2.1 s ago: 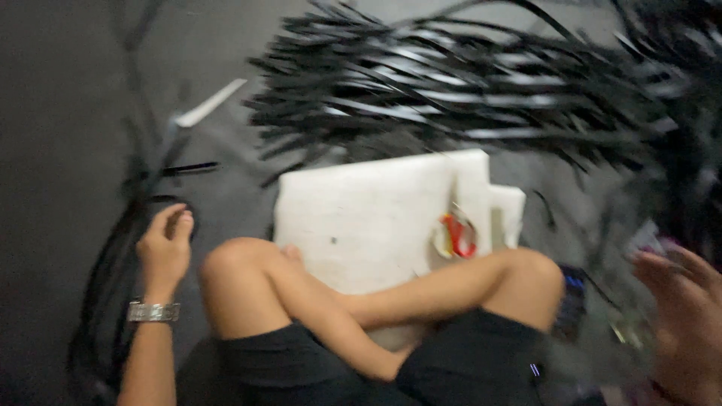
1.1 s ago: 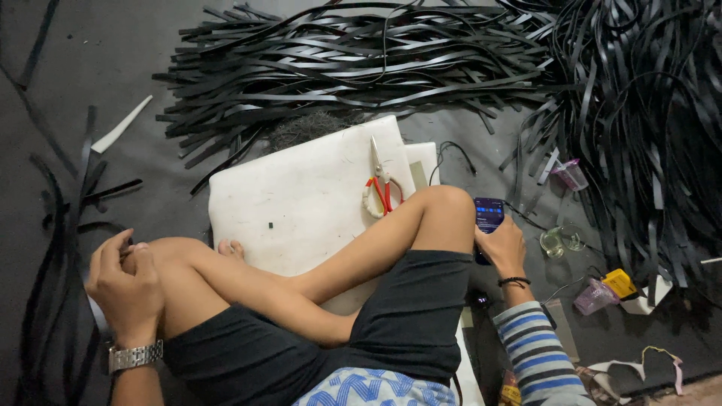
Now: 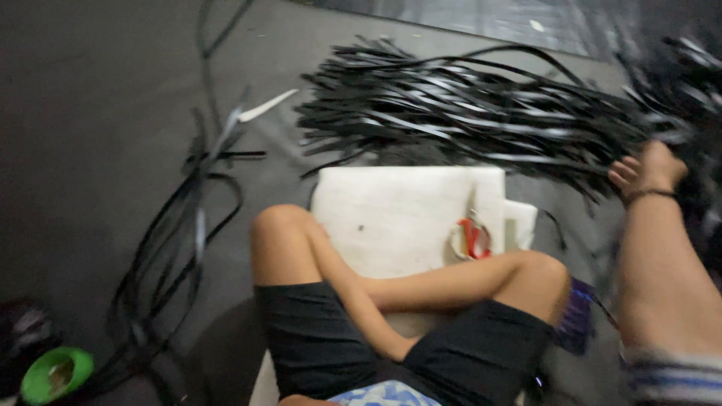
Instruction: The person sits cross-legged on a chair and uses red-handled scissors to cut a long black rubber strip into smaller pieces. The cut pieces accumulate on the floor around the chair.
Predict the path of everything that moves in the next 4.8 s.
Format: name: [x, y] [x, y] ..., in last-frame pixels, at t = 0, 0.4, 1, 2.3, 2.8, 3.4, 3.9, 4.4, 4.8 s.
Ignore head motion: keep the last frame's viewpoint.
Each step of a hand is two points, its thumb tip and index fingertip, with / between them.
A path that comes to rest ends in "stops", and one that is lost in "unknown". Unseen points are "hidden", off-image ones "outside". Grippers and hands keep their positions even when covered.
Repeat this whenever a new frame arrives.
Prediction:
long black rubber strip: hidden hidden [181, 220] [323, 90] [413, 158] [425, 178] [450, 171] [434, 173] [426, 178]
left hand: outside [318, 250]/[315, 227] [173, 258]/[165, 252] [200, 88]/[243, 36] unknown
right hand: [643, 146]/[636, 149] [467, 239]/[475, 246] [477, 239]/[503, 228] [367, 271]/[359, 232] [439, 292]/[391, 296] [419, 234]/[400, 236] [405, 242]/[393, 249] [458, 232]/[475, 223] [456, 234]/[472, 221]

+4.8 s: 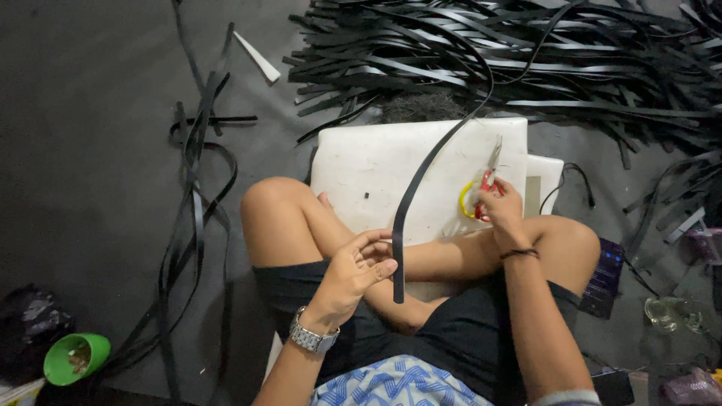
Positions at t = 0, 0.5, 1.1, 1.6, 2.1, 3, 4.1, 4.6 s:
long black rubber strip: [446, 140] [427, 141] [422, 145] [422, 155] [422, 160] [425, 168] [395, 176] [398, 181]
red-handled scissors with white wrapping: [487, 187] [467, 299] [449, 308] [437, 335] [439, 343] [450, 338] [441, 353] [441, 358]
left hand: [397, 261]/[392, 233] [395, 268]/[380, 237] [405, 284]/[391, 257] [400, 293]/[384, 260] [403, 298]/[386, 263] [414, 308]/[406, 286] [399, 304]/[394, 297] [404, 314]/[397, 308]
right hand: [476, 195]/[494, 180] [438, 301]/[453, 276] [422, 307]/[438, 286] [413, 336]/[425, 318] [416, 340]/[433, 333] [424, 326]/[418, 316] [434, 350]/[430, 354] [428, 352]/[430, 350]

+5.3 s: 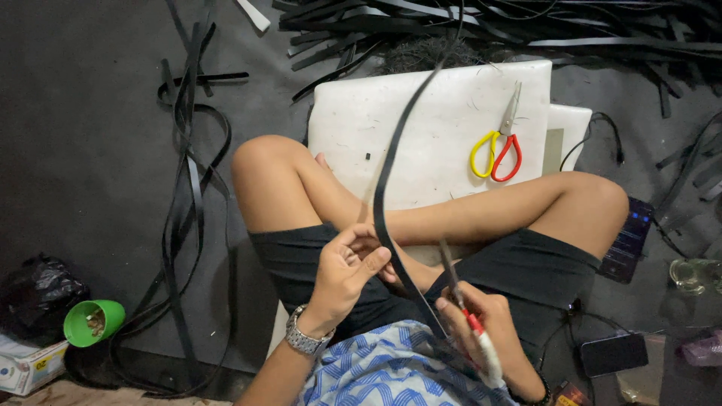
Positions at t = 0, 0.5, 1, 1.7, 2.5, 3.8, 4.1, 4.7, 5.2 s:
long black rubber strip: [395, 144] [384, 157] [384, 167] [387, 174] [364, 178] [377, 191] [382, 196] [365, 201] [370, 202]
red-handled scissors with white wrapping: [467, 314] [443, 334] [443, 338] [462, 329] [446, 336] [453, 332] [455, 338] [443, 336] [441, 332]
left hand: [388, 252]/[385, 243] [394, 276]/[385, 268] [397, 286]/[388, 278] [406, 289]/[397, 283] [392, 275]/[382, 269] [401, 290]/[392, 284] [396, 278]/[394, 271] [394, 280]/[388, 276] [399, 284]/[391, 282]
right hand: [441, 303]/[444, 319] [423, 329]/[425, 320] [440, 328]/[435, 324] [434, 321]/[436, 325] [431, 330]/[431, 327] [435, 324]/[437, 330] [428, 326]/[440, 333] [431, 326]/[432, 322] [428, 317]/[434, 314]

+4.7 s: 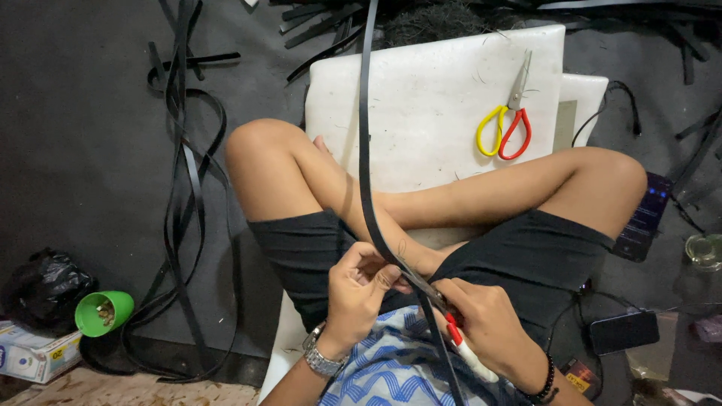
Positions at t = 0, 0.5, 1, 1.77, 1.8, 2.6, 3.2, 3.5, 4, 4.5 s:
long black rubber strip: [364, 186] [370, 187] [375, 186] [363, 187] [363, 187] [362, 187] [357, 194] [367, 199] [374, 205] [385, 204]
red-handled scissors with white wrapping: [449, 321] [447, 317] [463, 315] [449, 321] [450, 320] [447, 308] [482, 315] [452, 316] [465, 301] [470, 302]
left hand: [398, 267]/[391, 263] [403, 271]/[394, 268] [406, 267]/[401, 264] [395, 264]/[383, 265] [394, 264]/[383, 265] [395, 264]/[384, 264] [378, 241]/[373, 238] [395, 259]/[387, 259] [402, 259]/[394, 259] [413, 265]/[406, 261]
right hand: [436, 312]/[437, 307] [434, 303]/[440, 300] [432, 300]/[440, 307] [445, 305]/[447, 308] [446, 306]/[447, 311] [441, 298]/[446, 303] [451, 305]/[463, 318] [440, 304]/[443, 303] [454, 300]/[449, 293] [452, 290]/[452, 293]

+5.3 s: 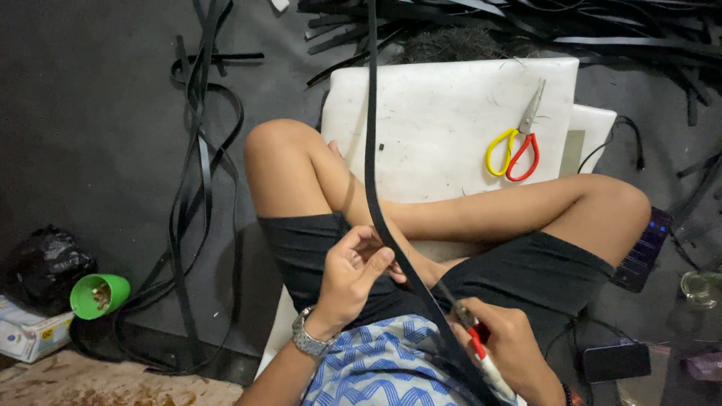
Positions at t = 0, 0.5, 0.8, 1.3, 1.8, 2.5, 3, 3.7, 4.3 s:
long black rubber strip: [375, 209] [379, 210] [385, 210] [384, 205] [384, 200] [387, 215] [383, 219] [386, 221] [389, 225]
red-handled scissors with white wrapping: [472, 334] [452, 326] [451, 324] [469, 321] [520, 342] [471, 328] [456, 331] [450, 331] [469, 323]
left hand: [392, 252]/[390, 244] [403, 267]/[397, 263] [406, 271]/[403, 265] [406, 255]/[401, 250] [384, 205]/[382, 200] [406, 247]/[398, 250] [404, 261]/[394, 264] [407, 274]/[395, 275] [412, 282]/[400, 281]
right hand: [453, 322]/[451, 321] [444, 312]/[448, 319] [443, 311]/[447, 316] [440, 310]/[446, 316] [485, 335]/[494, 347] [449, 318]/[448, 309] [442, 311]/[448, 322] [447, 317]/[444, 319] [438, 306]/[445, 319]

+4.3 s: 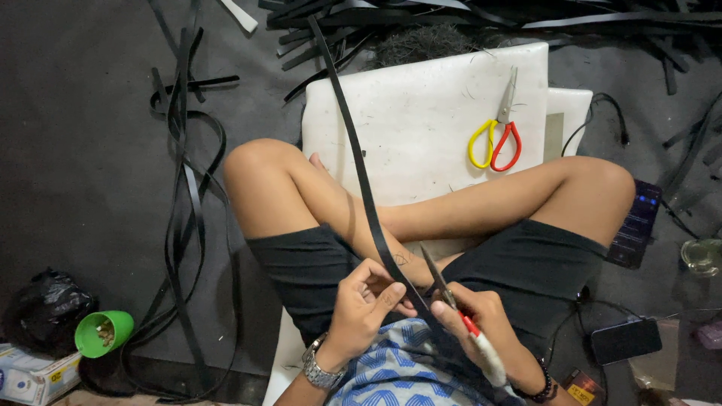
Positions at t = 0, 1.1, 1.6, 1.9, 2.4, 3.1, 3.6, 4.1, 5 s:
long black rubber strip: [376, 231] [368, 231] [369, 235] [377, 236] [369, 237] [375, 241] [387, 243] [371, 246] [379, 247]
red-handled scissors with white wrapping: [465, 321] [445, 329] [451, 323] [455, 329] [449, 332] [440, 328] [455, 325] [465, 324] [443, 324]
left hand: [404, 286]/[392, 287] [392, 275]/[382, 273] [395, 282]/[386, 283] [392, 275]/[389, 275] [389, 266]/[376, 271] [397, 279]/[387, 285] [403, 281]/[392, 284] [372, 249]/[372, 245] [397, 275]/[391, 272]
right hand: [433, 307]/[442, 319] [433, 312]/[441, 317] [434, 314]/[443, 327] [422, 317]/[439, 330] [427, 322]/[427, 310] [433, 321]/[434, 323] [426, 313]/[435, 328] [432, 321]/[441, 333] [428, 314]/[431, 309]

